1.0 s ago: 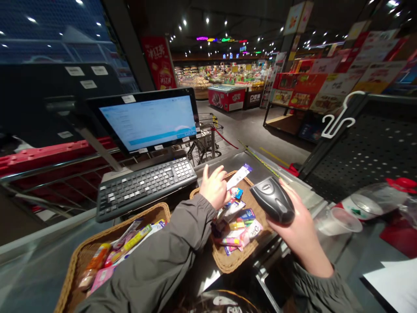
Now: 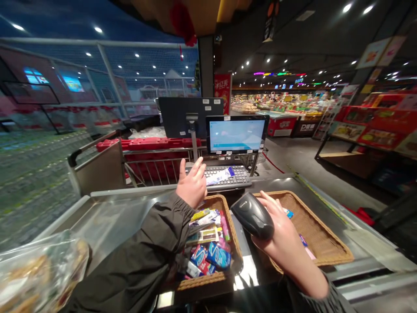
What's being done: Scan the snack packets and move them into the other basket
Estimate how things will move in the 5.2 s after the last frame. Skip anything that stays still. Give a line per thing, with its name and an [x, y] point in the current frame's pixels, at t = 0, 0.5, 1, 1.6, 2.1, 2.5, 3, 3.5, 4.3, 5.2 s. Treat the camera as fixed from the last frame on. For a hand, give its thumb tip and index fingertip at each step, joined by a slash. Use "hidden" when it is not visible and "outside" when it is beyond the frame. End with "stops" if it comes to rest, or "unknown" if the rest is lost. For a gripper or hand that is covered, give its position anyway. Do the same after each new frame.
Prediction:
black barcode scanner: [253, 216] [250, 220] [254, 223] [289, 219] [339, 225] [344, 219] [345, 216] [333, 210] [257, 213] [244, 216]
white packet with purple end: [219, 177] [210, 184] [216, 227] hidden hidden hidden hidden hidden hidden hidden
long white and blue packet: hidden hidden hidden hidden hidden hidden [279, 220] [283, 186] [228, 172] [199, 202]
left hand: [205, 184]/[206, 182] [195, 192]/[198, 191] [207, 217]/[207, 218] [230, 215]/[236, 213] [277, 230]/[272, 219] [281, 237]/[276, 228] [280, 218]/[280, 218] [269, 184]/[270, 189] [213, 173]/[215, 178] [189, 203]/[191, 208]
right hand: [258, 230]/[248, 209] [251, 235]/[247, 214] [257, 238]/[251, 216] [289, 235]/[285, 213] [332, 234]/[335, 217] [340, 228]/[343, 212] [341, 223]/[344, 209] [325, 217]/[331, 200] [262, 223]/[253, 202] [246, 229]/[240, 210]

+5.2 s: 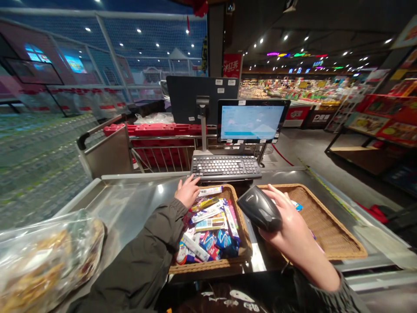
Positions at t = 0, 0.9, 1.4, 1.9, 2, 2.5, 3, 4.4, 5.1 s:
black barcode scanner: [260, 209] [355, 221] [382, 229] [372, 221] [373, 222] [377, 222] [326, 209] [256, 203] [308, 212]
blue candy pack: [300, 228] [300, 228] [300, 228] [300, 228] [300, 228] [306, 214] [274, 163] [218, 179] [219, 208]
left hand: [198, 191]/[200, 196] [265, 209]/[264, 203] [277, 216]/[278, 206] [295, 233]/[296, 223] [298, 234]/[296, 225] [302, 211]/[302, 209] [267, 165]/[263, 169] [210, 181]/[208, 185] [216, 221]/[216, 213]
right hand: [262, 222]/[256, 202] [346, 230]/[352, 212] [373, 236]/[382, 218] [365, 229]/[374, 212] [366, 230]/[374, 212] [367, 227]/[376, 213] [318, 217]/[326, 194] [257, 218]/[252, 200] [308, 224]/[308, 204]

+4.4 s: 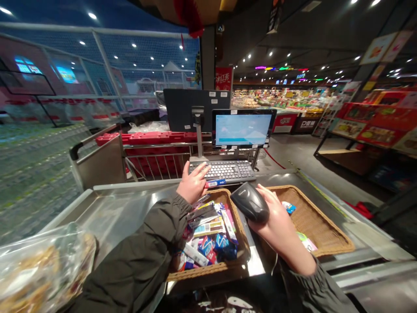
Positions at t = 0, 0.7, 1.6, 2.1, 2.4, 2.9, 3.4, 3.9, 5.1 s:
black barcode scanner: [250, 203] [299, 210] [357, 225] [353, 221] [350, 221] [349, 215] [275, 187] [233, 192] [252, 202]
blue candy pack: [214, 183] [216, 213] hidden hidden hidden hidden hidden hidden hidden
yellow snack packet: hidden hidden [301, 224] [301, 224] [299, 227] [291, 182] [235, 159] [204, 166] [187, 207]
left hand: [207, 185]/[205, 189] [213, 225]/[214, 217] [301, 238]/[301, 240] [291, 240]/[292, 240] [296, 239]/[299, 241] [283, 176]/[279, 180] [224, 156]/[222, 164] [192, 165]/[192, 173] [186, 198]/[187, 202]
right hand: [252, 217]/[247, 200] [299, 221]/[298, 202] [355, 235]/[357, 218] [351, 231]/[352, 214] [348, 230]/[349, 213] [342, 225]/[347, 206] [276, 200]/[271, 180] [240, 206]/[230, 191] [256, 215]/[249, 199]

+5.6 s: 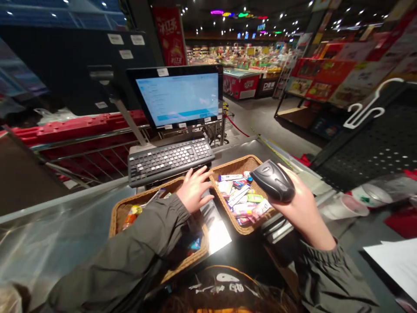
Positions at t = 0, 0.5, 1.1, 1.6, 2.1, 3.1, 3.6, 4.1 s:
black barcode scanner: [273, 181] [293, 184] [290, 182] [270, 175] [201, 195] [187, 208] [205, 204] [218, 200]
pink candy tube: [244, 213] [246, 193] [249, 175] [212, 149] [118, 169] [107, 187] [148, 190] [168, 201]
left hand: [212, 196]/[212, 191] [253, 214]/[254, 205] [246, 186]/[244, 183] [195, 151]/[193, 154] [123, 166]/[127, 169] [112, 180]/[117, 183] [144, 185]/[146, 188] [164, 194]/[162, 200]
right hand: [268, 194]/[271, 170] [288, 195]/[292, 175] [287, 193]/[290, 172] [263, 188]/[268, 163] [209, 210]/[196, 189] [192, 225]/[180, 204] [214, 219]/[199, 198] [224, 212]/[215, 193]

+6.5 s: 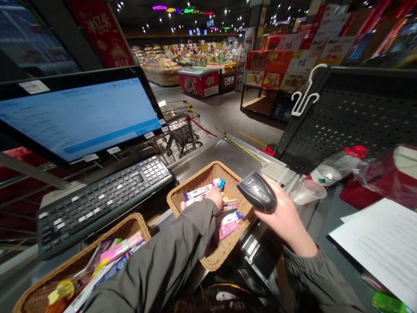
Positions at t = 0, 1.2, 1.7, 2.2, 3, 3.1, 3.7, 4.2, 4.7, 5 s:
black barcode scanner: [257, 192] [150, 287] [141, 287] [144, 275] [241, 207] [243, 206] [255, 196] [262, 196] [221, 220] [161, 259]
flat pink and yellow packet: hidden [78, 228] [77, 250] [91, 279] [91, 279] [91, 279] [91, 279] [91, 279] hidden hidden
white stick packet with purple end: hidden hidden hidden hidden [207, 217] [207, 217] [216, 202] [232, 190] [150, 197] [70, 241]
right hand: [255, 204]/[257, 182] [162, 300]/[136, 279] [155, 299]/[129, 276] [158, 291]/[136, 268] [239, 222]/[236, 197] [241, 222]/[239, 196] [255, 209]/[253, 188] [258, 209]/[260, 185] [224, 236]/[214, 213] [171, 276]/[148, 253]

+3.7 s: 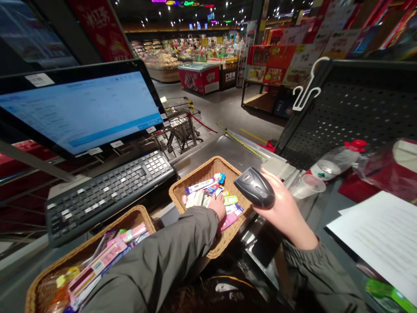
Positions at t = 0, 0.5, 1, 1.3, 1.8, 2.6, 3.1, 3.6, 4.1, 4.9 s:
black barcode scanner: [255, 188] [261, 188] [221, 208] [165, 242] [113, 287] [141, 266] [186, 226] [251, 193] [265, 185] [266, 186]
white stick packet with purple end: [217, 197] [232, 184] [154, 186] [80, 225] [7, 278] [94, 267] [97, 260] [101, 253] stops
small green packet: [230, 200] [230, 200] [230, 200] [230, 200] [230, 200] [230, 200] [230, 200] [230, 200] [230, 200] [234, 179]
left hand: [225, 209]/[229, 209] [228, 191]/[228, 192] [153, 188]/[154, 196] [82, 228]/[88, 235] [8, 279]/[28, 277] [90, 271]/[98, 269] [112, 250]/[114, 245] [215, 208]/[215, 198] [225, 212]/[227, 203] [231, 182]/[234, 175]
right hand: [254, 201]/[253, 180] [257, 200]/[259, 177] [224, 223]/[215, 201] [175, 258]/[153, 237] [131, 305]/[95, 294] [156, 283]/[131, 263] [193, 242]/[181, 220] [249, 206]/[248, 183] [262, 196]/[262, 175] [261, 196]/[264, 174]

